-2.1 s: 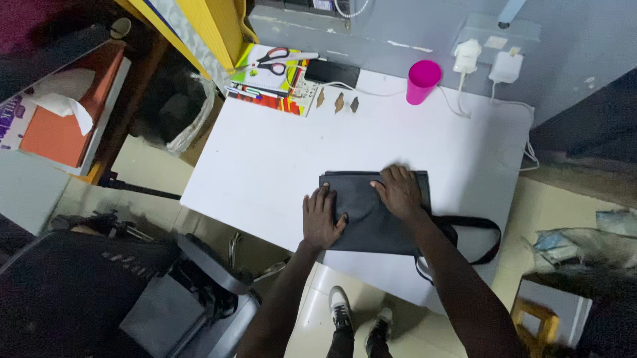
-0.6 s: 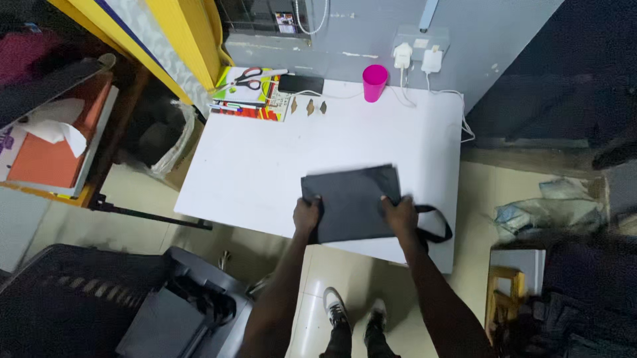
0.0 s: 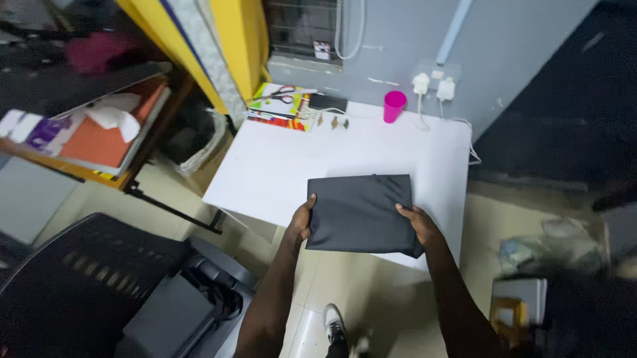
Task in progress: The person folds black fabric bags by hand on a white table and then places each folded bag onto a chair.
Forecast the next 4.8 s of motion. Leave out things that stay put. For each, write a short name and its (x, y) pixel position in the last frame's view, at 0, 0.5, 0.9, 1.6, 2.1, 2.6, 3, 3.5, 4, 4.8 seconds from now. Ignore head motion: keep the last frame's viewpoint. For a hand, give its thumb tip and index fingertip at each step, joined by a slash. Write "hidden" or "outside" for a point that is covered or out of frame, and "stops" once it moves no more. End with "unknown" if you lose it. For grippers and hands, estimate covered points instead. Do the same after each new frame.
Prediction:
black fabric tote bag: (360, 214) (325, 242) (248, 295) (170, 318) (167, 313) (175, 310) (174, 307) (175, 318) (175, 318) hidden
left hand: (319, 191)/(327, 201) (271, 235)/(278, 235) (207, 313)/(209, 305) (144, 344)/(129, 346) (159, 323)/(140, 319) (171, 317)/(151, 314) (174, 315)/(153, 312) (223, 303)/(225, 302) (369, 341)/(367, 344) outside
right hand: (391, 204)/(390, 205) (360, 213)/(359, 216) (256, 273)/(267, 262) (196, 278)/(208, 280) (174, 306)/(175, 282) (180, 307)/(179, 282) (177, 308)/(178, 284) (220, 300)/(226, 282) (389, 347)/(398, 338) outside

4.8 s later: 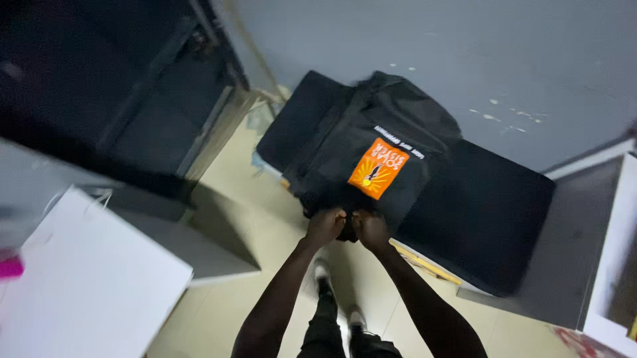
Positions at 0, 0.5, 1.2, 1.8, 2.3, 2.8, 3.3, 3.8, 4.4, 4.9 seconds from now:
black fabric tote bag: (373, 171) (373, 171) (383, 174) (382, 173) (381, 166) (375, 169) (338, 204) (249, 251) (147, 306) (135, 307)
left hand: (341, 219)/(345, 215) (374, 193)/(371, 185) (384, 141)/(389, 135) (385, 130)/(389, 125) (374, 115)/(376, 109) (335, 114)/(329, 108) (268, 177)/(255, 181) (154, 282)/(136, 297) (83, 319)/(89, 318) outside
right hand: (352, 218)/(356, 220) (388, 200)/(391, 209) (429, 160)/(434, 154) (432, 161)/(441, 147) (434, 133)/(444, 144) (439, 122)/(449, 117) (402, 132)/(398, 117) (263, 167)/(263, 159) (72, 296)/(45, 264) (117, 254)/(117, 239)

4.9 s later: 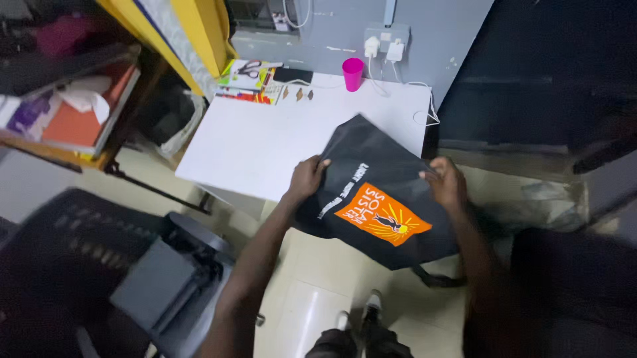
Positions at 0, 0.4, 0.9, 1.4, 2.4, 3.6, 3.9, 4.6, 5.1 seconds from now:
black fabric tote bag: (376, 201) (348, 191) (323, 184) (321, 171) (324, 151) (334, 156) (333, 157) (333, 183) (330, 185)
left hand: (328, 157)/(323, 166) (274, 163)/(273, 170) (255, 154)/(254, 158) (257, 172)/(257, 170) (277, 157)/(282, 144) (301, 182)/(302, 167) (298, 189)/(304, 178) (295, 220)/(304, 197) (295, 193)/(302, 194)
right hand: (423, 172)/(433, 164) (358, 137)/(364, 131) (336, 179)/(349, 163) (331, 182)/(345, 164) (338, 191)/(353, 175) (363, 184)/(368, 174) (366, 177)/(370, 171) (374, 223)/(355, 195) (370, 228)/(354, 201)

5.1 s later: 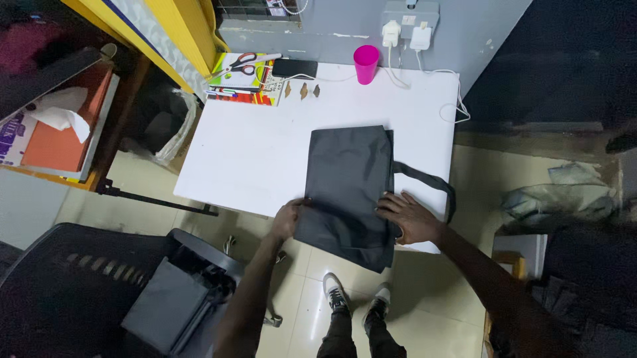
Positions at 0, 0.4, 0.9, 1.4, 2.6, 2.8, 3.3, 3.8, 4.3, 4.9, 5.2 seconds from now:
black fabric tote bag: (347, 196) (347, 189) (351, 174) (352, 176) (352, 174) (353, 190) (307, 234) (188, 311) (159, 307) (177, 293) (174, 293)
left hand: (309, 208)/(315, 205) (303, 212)/(307, 215) (315, 199)/(306, 185) (321, 198)/(306, 172) (323, 177)/(306, 167) (322, 179)/(312, 182) (263, 230)/(265, 233) (152, 340)/(141, 345) (154, 319)/(126, 319) (167, 298)/(147, 300) (166, 299)/(144, 301)
right hand: (395, 244)/(376, 213) (384, 213)/(379, 205) (385, 180)/(391, 192) (354, 172)/(363, 150) (380, 169)/(395, 175) (380, 174)/(403, 180) (326, 208)/(340, 209) (198, 277)/(207, 260) (155, 302)/(151, 281) (175, 288)/(172, 265) (168, 287)/(166, 266)

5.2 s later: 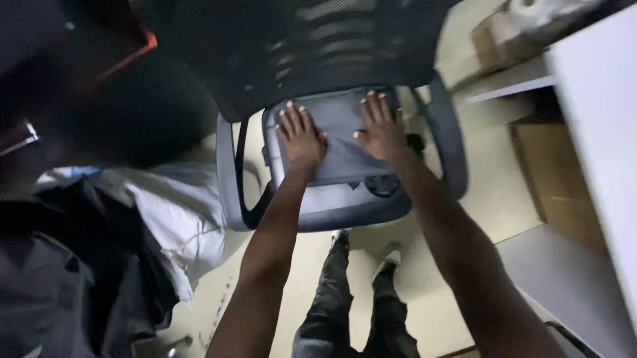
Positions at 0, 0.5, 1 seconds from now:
black fabric tote bag: (338, 137) (337, 152) (337, 152)
left hand: (326, 135)/(303, 109) (410, 217)/(408, 213) outside
right hand: (351, 134)/(364, 101) (432, 228)/(437, 221) outside

